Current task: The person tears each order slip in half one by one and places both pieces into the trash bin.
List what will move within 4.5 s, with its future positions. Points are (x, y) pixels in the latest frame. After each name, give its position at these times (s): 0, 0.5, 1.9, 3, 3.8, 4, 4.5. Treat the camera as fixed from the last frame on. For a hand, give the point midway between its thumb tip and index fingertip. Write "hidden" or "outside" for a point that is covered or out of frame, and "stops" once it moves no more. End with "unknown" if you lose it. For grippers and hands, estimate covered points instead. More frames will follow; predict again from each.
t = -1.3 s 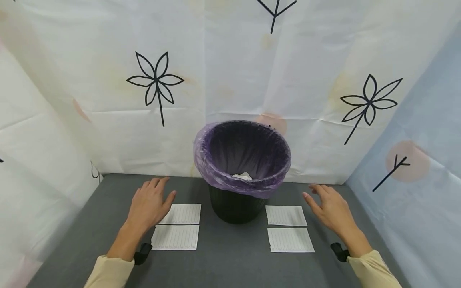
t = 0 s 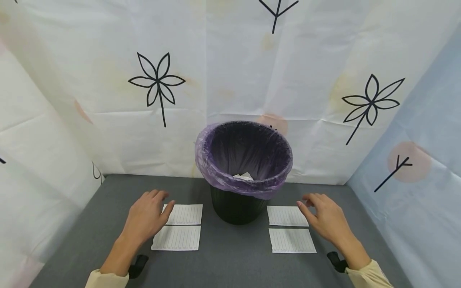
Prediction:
left hand: (168, 201) (165, 205) (160, 229) (160, 234) (160, 236) (159, 235) (164, 237)
right hand: (299, 204) (297, 206) (238, 240) (190, 236) stops

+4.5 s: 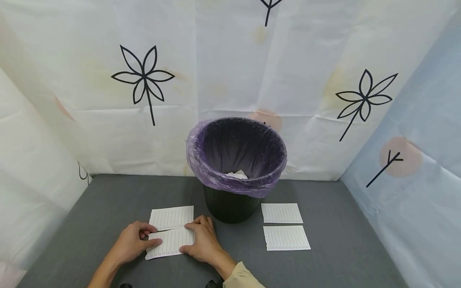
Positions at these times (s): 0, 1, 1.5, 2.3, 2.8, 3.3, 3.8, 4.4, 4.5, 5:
white lined order slip: (170, 242) (169, 243) (172, 244) (185, 240) (195, 237) (206, 233) (217, 232) (229, 231) (230, 231) (236, 232)
left hand: (155, 239) (159, 236) (164, 234) (181, 231) (192, 227) (203, 223) (215, 221) (229, 221) (230, 221) (237, 222)
right hand: (181, 239) (180, 240) (183, 235) (187, 230) (195, 226) (206, 222) (217, 221) (229, 220) (231, 220) (235, 220)

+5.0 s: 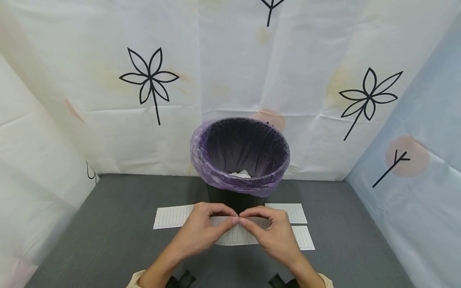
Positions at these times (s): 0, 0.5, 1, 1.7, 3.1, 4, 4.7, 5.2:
white lined order slip: (238, 232) (239, 232) (238, 232) (235, 233) (213, 217) (198, 187) (214, 150) (227, 133)
half of a white lined slip: hidden hidden hidden hidden (247, 218) (265, 202) (270, 162) (266, 137)
left hand: (239, 222) (240, 221) (238, 221) (236, 219) (213, 200) (199, 170) (222, 132) (239, 117)
right hand: (238, 221) (239, 220) (237, 222) (236, 221) (246, 218) (265, 190) (269, 149) (261, 122)

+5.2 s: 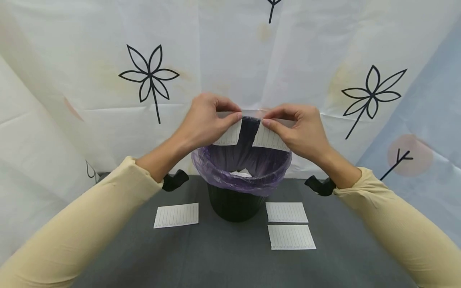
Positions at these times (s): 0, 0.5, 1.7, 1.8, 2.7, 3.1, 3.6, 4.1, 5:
white lined order slip: (228, 132) (234, 123) (236, 131) (236, 136) hidden hidden hidden hidden hidden
half of a white lined slip: (269, 136) (266, 124) (242, 159) hidden hidden hidden hidden hidden hidden
left hand: (241, 115) (247, 105) (242, 119) (241, 118) (237, 128) (234, 155) (238, 195) (238, 215) (214, 237)
right hand: (263, 121) (257, 106) (246, 119) (246, 119) (253, 135) (260, 160) (253, 194) (250, 218) (235, 241)

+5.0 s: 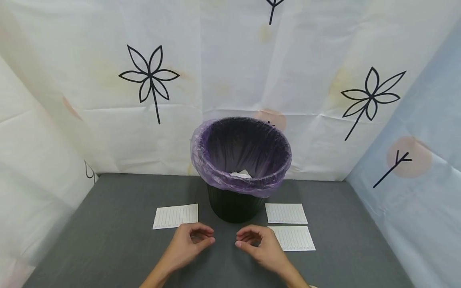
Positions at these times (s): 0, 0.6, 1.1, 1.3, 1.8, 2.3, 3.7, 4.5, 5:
white lined order slip: (176, 216) (176, 216) (176, 216) (177, 215) (177, 215) (177, 214) (178, 222) (188, 227) (200, 229)
left hand: (214, 238) (192, 227) (167, 211) (164, 212) (162, 213) (163, 214) (169, 217) (182, 219) (194, 222)
right hand: (235, 242) (219, 243) (207, 235) (198, 230) (182, 218) (179, 213) (180, 216) (189, 220) (201, 222)

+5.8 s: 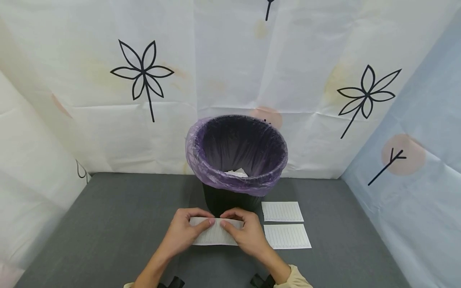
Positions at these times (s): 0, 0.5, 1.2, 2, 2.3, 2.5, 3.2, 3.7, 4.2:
white lined order slip: (217, 232) (227, 232) (234, 235) (235, 236) (234, 237) (233, 238) (221, 230) (211, 219) (202, 203)
half of a white lined slip: hidden hidden hidden hidden hidden hidden hidden (256, 225) (272, 204)
left hand: (213, 222) (224, 223) (232, 225) (234, 227) (234, 226) (233, 225) (224, 213) (213, 203) (206, 185)
right hand: (219, 221) (229, 221) (235, 224) (235, 226) (236, 227) (236, 226) (246, 218) (258, 213) (275, 191)

